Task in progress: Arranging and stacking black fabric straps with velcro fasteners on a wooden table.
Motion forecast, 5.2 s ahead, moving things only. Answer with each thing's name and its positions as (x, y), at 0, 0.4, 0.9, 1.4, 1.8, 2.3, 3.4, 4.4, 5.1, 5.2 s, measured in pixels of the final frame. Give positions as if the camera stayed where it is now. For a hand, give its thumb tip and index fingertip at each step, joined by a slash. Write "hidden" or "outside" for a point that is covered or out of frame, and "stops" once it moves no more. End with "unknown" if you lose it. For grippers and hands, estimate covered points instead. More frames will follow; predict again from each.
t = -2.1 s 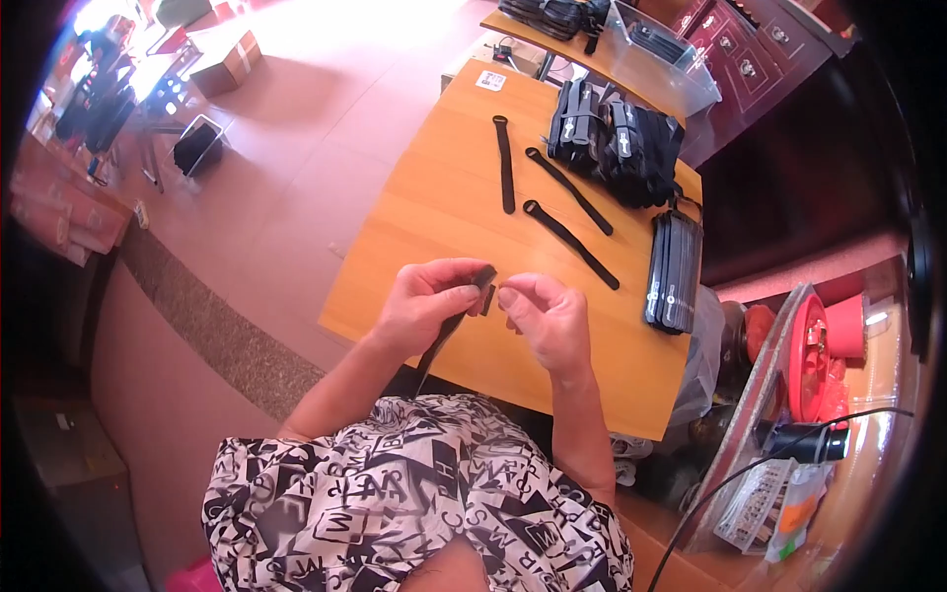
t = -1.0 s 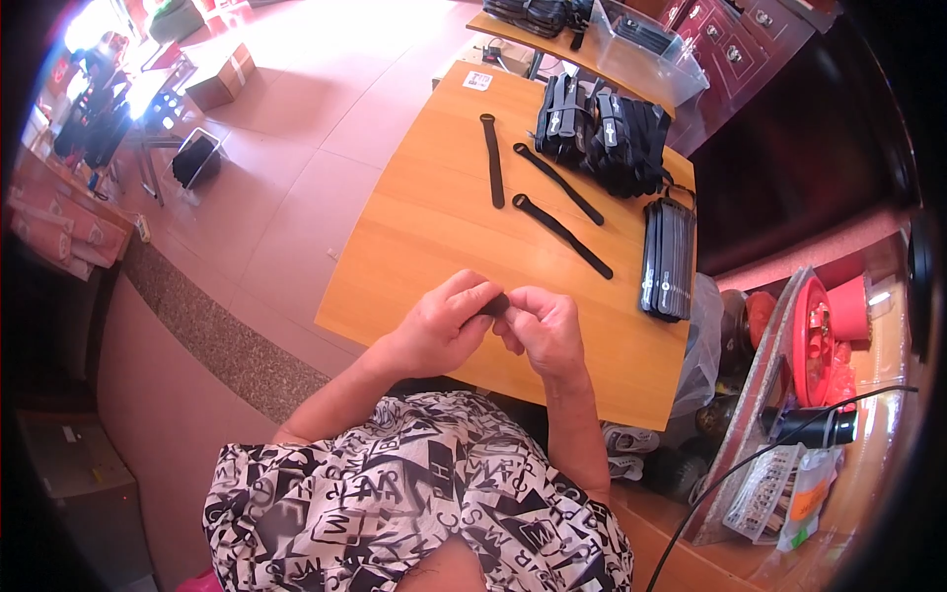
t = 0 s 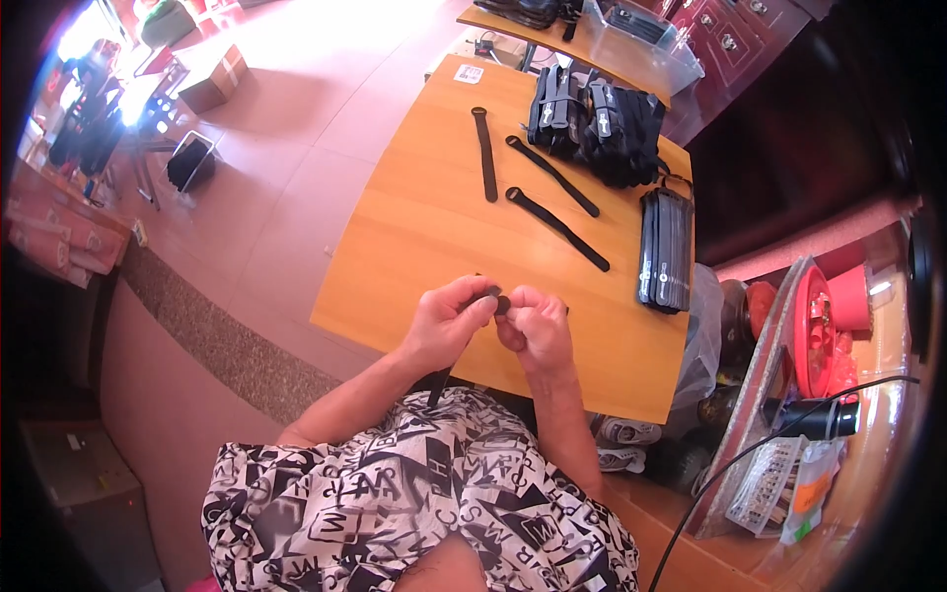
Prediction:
black velcro strap: hidden hidden hidden hidden hidden hidden (619, 345) (629, 362) stops
black velcro strap: hidden hidden hidden hidden hidden hidden hidden hidden (635, 360) (613, 369)
black velcro strap: (485, 303) (484, 298) (456, 367) (459, 359) (464, 358) (466, 358) (371, 283) (471, 300) (382, 135) (394, 142)
left hand: (490, 302)/(496, 293) (488, 309)/(498, 284) (470, 332)/(464, 326) (480, 333)/(485, 323) (474, 321)/(474, 318) (462, 311)/(463, 307) (313, 220)/(318, 215) (463, 296)/(455, 287) (318, 162)/(317, 168) (351, 159)/(349, 166)
right hand: (512, 311)/(505, 317) (509, 309)/(499, 316) (492, 323)/(493, 334) (495, 328)/(497, 340) (494, 332)/(495, 342) (472, 316)/(474, 329) (653, 389)/(662, 400) (475, 324)/(495, 326) (686, 435)/(693, 409) (671, 442)/(677, 409)

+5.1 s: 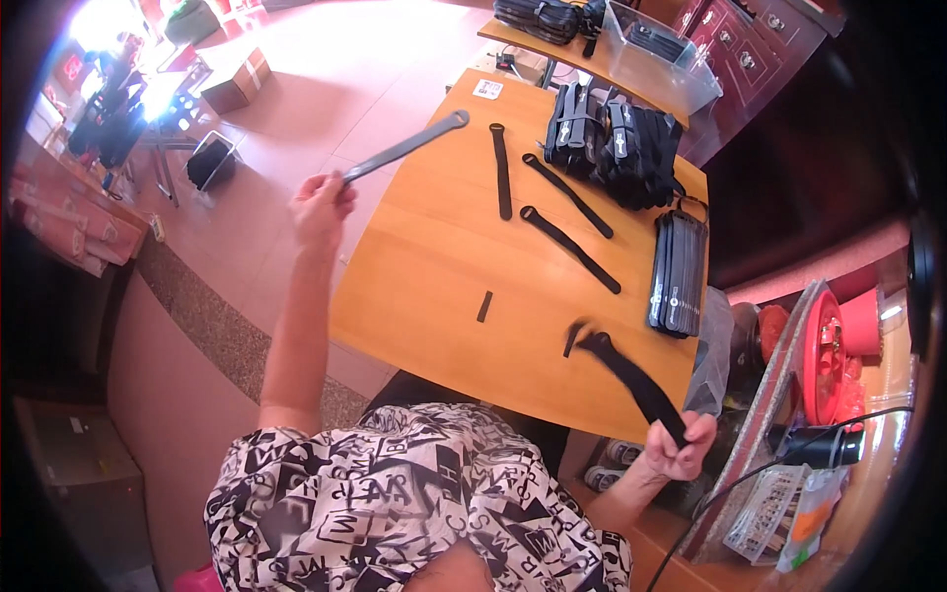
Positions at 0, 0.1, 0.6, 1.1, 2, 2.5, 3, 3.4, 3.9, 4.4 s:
black velcro strap: (635, 386) (635, 386) (635, 386) (635, 386) (635, 386) (635, 386) (635, 386) (635, 386) (635, 386) (625, 362)
black velcro strap: (639, 385) (617, 394) (566, 371) (547, 341) (570, 319) (534, 309) stops
black velcro strap: (400, 149) (411, 157) (424, 171) stops
left hand: (335, 174)/(334, 179) (368, 172)/(366, 179) (476, 290)/(471, 255) (478, 294)/(483, 284) (516, 330)/(523, 314) (480, 287)/(478, 283) (485, 288)/(474, 282) (484, 288)/(472, 284) (482, 289)/(468, 274) (512, 344)/(513, 329)
right hand: (685, 462)/(694, 437) (670, 469)/(678, 436) (581, 396)/(596, 380) (619, 345)/(615, 343) (648, 331)/(644, 325) (592, 332)/(592, 339) (593, 330)/(597, 343) (588, 331)/(594, 343) (594, 330)/(612, 323) (622, 368)/(634, 363)

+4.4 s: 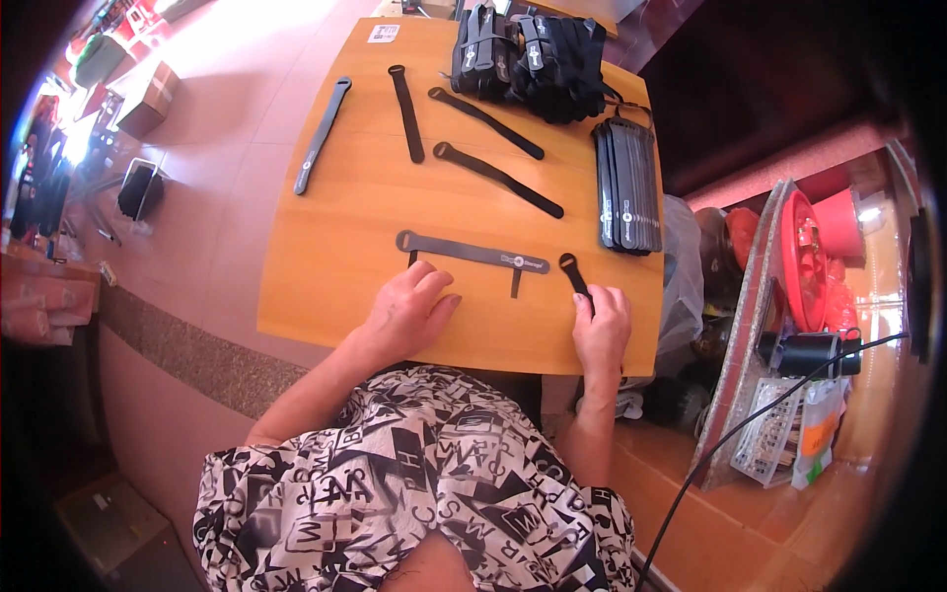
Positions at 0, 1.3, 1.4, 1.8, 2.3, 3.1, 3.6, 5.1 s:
black velcro strap: (583, 293) (464, 311) (467, 306) (470, 279) (468, 262) stops
left hand: (450, 297)/(446, 282) (399, 289)/(405, 285) (396, 288)/(405, 285) (400, 270)/(402, 266) (402, 254)/(396, 251) unknown
right hand: (582, 299)/(595, 291) (537, 325)/(535, 321) (543, 322)/(538, 320) (552, 290)/(551, 293) (552, 278)/(549, 283) stops

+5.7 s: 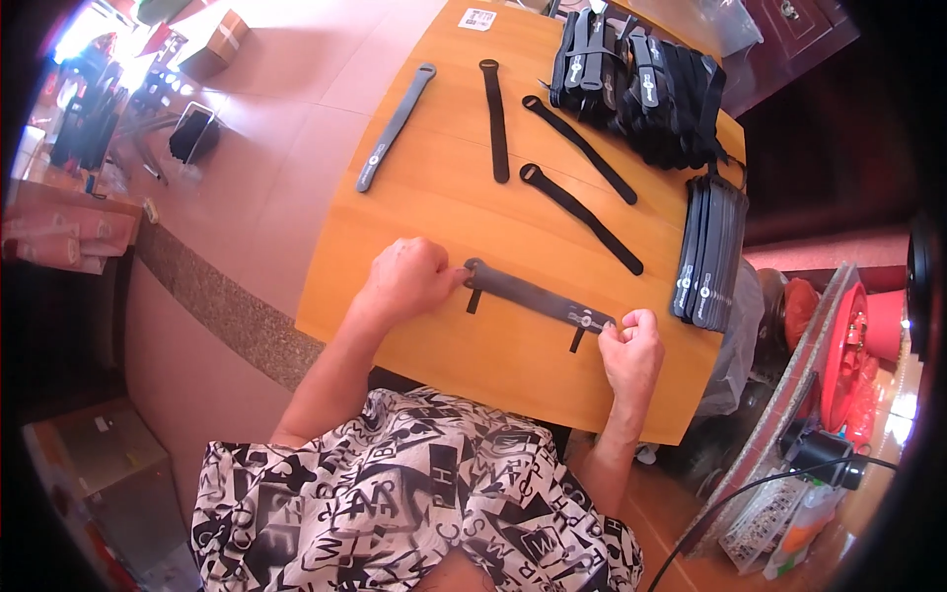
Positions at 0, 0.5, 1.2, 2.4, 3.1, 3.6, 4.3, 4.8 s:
black velcro strap: (584, 216) (584, 216) (574, 202) (529, 318) (533, 310) stops
left hand: (460, 275)/(433, 283) (478, 327)/(475, 272) (441, 290)/(440, 259) (458, 295)/(461, 295) (463, 281)/(461, 275) stops
right hand: (612, 329)/(630, 325) (600, 342)/(601, 323) (596, 233)/(602, 235) (608, 343)/(608, 338) stops

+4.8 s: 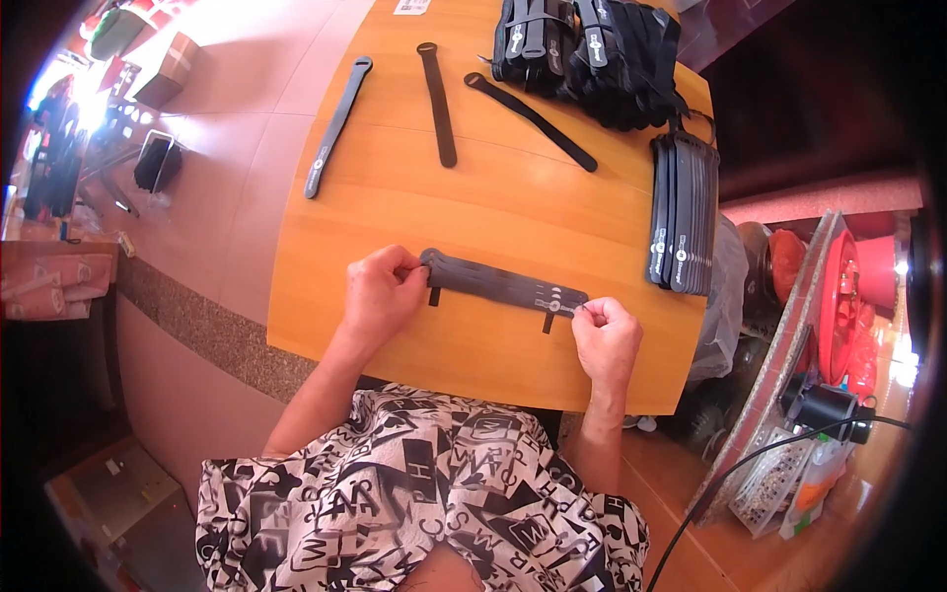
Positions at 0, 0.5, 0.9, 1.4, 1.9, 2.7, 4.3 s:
black velcro strap: (438, 104) (438, 104) (438, 104) (438, 104) (438, 104) (427, 91) (497, 324)
left hand: (422, 270)/(416, 270) (421, 269)/(414, 268) (418, 272)/(399, 276) (481, 344)/(477, 290) (444, 310)/(450, 270) (393, 269)/(411, 264) (420, 304)/(421, 299)
right hand: (584, 312)/(586, 312) (583, 310)/(586, 313) (583, 310)/(601, 300) (520, 329)/(526, 299) (561, 330)/(563, 299) (457, 153)/(469, 146) (585, 334)/(584, 331)

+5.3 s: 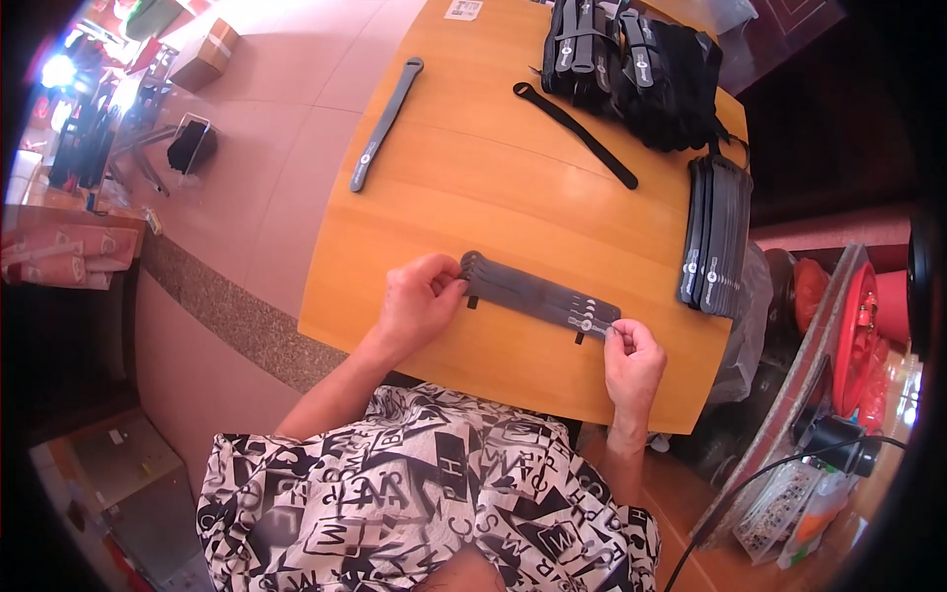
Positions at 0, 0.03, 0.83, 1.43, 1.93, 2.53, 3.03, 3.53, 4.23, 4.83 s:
black velcro strap: (582, 133) (582, 133) (582, 133) (582, 133) (582, 133) (582, 133) (582, 133) (582, 133) (553, 138) (515, 359)
left hand: (462, 282)/(459, 274) (462, 283)/(459, 274) (458, 282)/(456, 275) (456, 280)/(454, 275) (462, 280)/(459, 271) (456, 276)/(440, 270) (507, 300)/(496, 233) (475, 262)/(484, 219) (433, 278)/(427, 248) (451, 332)/(459, 319)
right hand: (613, 331)/(614, 329) (614, 331)/(614, 329) (612, 331)/(614, 329) (611, 327)/(613, 329) (613, 326)/(616, 330) (611, 326)/(624, 328) (537, 316)/(553, 282) (586, 332)/(611, 290) (589, 173)/(593, 167) (574, 386)/(576, 380)

